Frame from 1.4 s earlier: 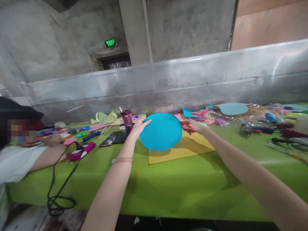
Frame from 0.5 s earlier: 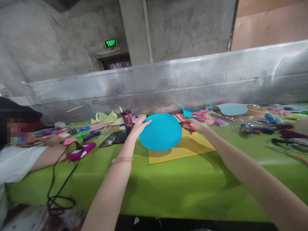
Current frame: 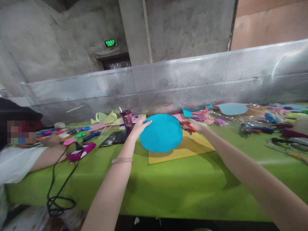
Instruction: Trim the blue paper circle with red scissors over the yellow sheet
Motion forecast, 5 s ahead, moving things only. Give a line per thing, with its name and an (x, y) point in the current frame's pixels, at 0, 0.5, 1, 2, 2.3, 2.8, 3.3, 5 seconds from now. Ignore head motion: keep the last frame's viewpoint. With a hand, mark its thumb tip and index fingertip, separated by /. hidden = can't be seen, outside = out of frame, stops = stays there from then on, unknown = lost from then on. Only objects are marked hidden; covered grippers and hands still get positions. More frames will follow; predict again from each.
blue paper circle: (161, 133) (161, 133) (161, 134) (163, 145) (160, 156) (132, 121) (119, 115) (41, 77)
red scissors: (186, 125) (186, 126) (186, 126) (177, 123) (178, 128) (186, 126) (191, 124) (161, 138)
yellow paper sheet: (180, 146) (180, 146) (180, 146) (180, 146) (180, 146) (180, 146) (175, 145) (121, 197)
left hand: (152, 121)/(152, 121) (152, 121)/(152, 121) (152, 121)/(152, 121) (159, 129)/(160, 129) (159, 136)/(157, 135) (133, 116)/(136, 116) (131, 117)/(134, 115) (110, 111)/(114, 107)
right hand: (183, 128)/(184, 129) (183, 128)/(185, 129) (183, 129)/(184, 130) (172, 126)/(178, 130) (173, 130)/(179, 132) unknown

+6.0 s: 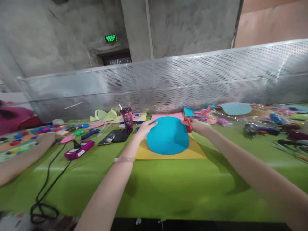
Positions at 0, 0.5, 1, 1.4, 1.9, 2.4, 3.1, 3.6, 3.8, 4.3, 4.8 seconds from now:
blue paper circle: (167, 135) (170, 123) (161, 130) (161, 131) (161, 132) (161, 132) (161, 133) (159, 133) stops
red scissors: (187, 121) (192, 118) (186, 124) (186, 126) (185, 127) stops
left hand: (158, 122)/(159, 122) (156, 127)/(156, 126) (147, 118)/(148, 120) stops
right hand: (180, 121)/(183, 124) (185, 119)/(189, 120) (182, 127)/(184, 128) (182, 129)/(184, 130) (182, 130)/(184, 131) stops

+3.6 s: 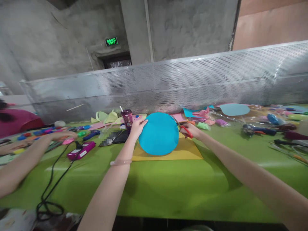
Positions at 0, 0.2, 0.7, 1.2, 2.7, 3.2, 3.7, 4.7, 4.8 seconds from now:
blue paper circle: (159, 134) (159, 134) (159, 135) (158, 135) hidden (161, 158) (168, 133) (161, 131) (161, 131)
red scissors: (184, 129) (184, 129) (183, 130) (183, 130) (187, 136) (180, 127) (188, 119) (187, 126) (187, 126)
right hand: (179, 131)/(183, 132) (179, 131)/(183, 133) (179, 132)/(183, 133) (179, 132)/(183, 134) (187, 137)/(189, 138) (175, 131)/(178, 134) (182, 121)/(185, 123) (184, 129)/(184, 130) (184, 130)/(185, 131)

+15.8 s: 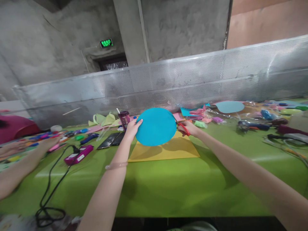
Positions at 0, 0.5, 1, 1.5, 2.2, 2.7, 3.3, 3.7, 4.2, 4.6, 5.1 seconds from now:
blue paper circle: (156, 127) (157, 127) (156, 127) (156, 127) (160, 148) (163, 133) (158, 133) stops
left hand: (143, 119)/(143, 119) (143, 119)/(143, 119) (143, 119)/(143, 119) (142, 119)/(143, 119) (155, 130)/(155, 130) (152, 125)/(152, 126) (146, 120)/(146, 122) stops
right hand: (177, 129)/(179, 130) (177, 129)/(181, 130) (177, 129)/(180, 130) (178, 128)/(181, 130) (174, 125)/(178, 130) (175, 122)/(178, 124) (180, 128)/(182, 128) (179, 129)/(182, 130) stops

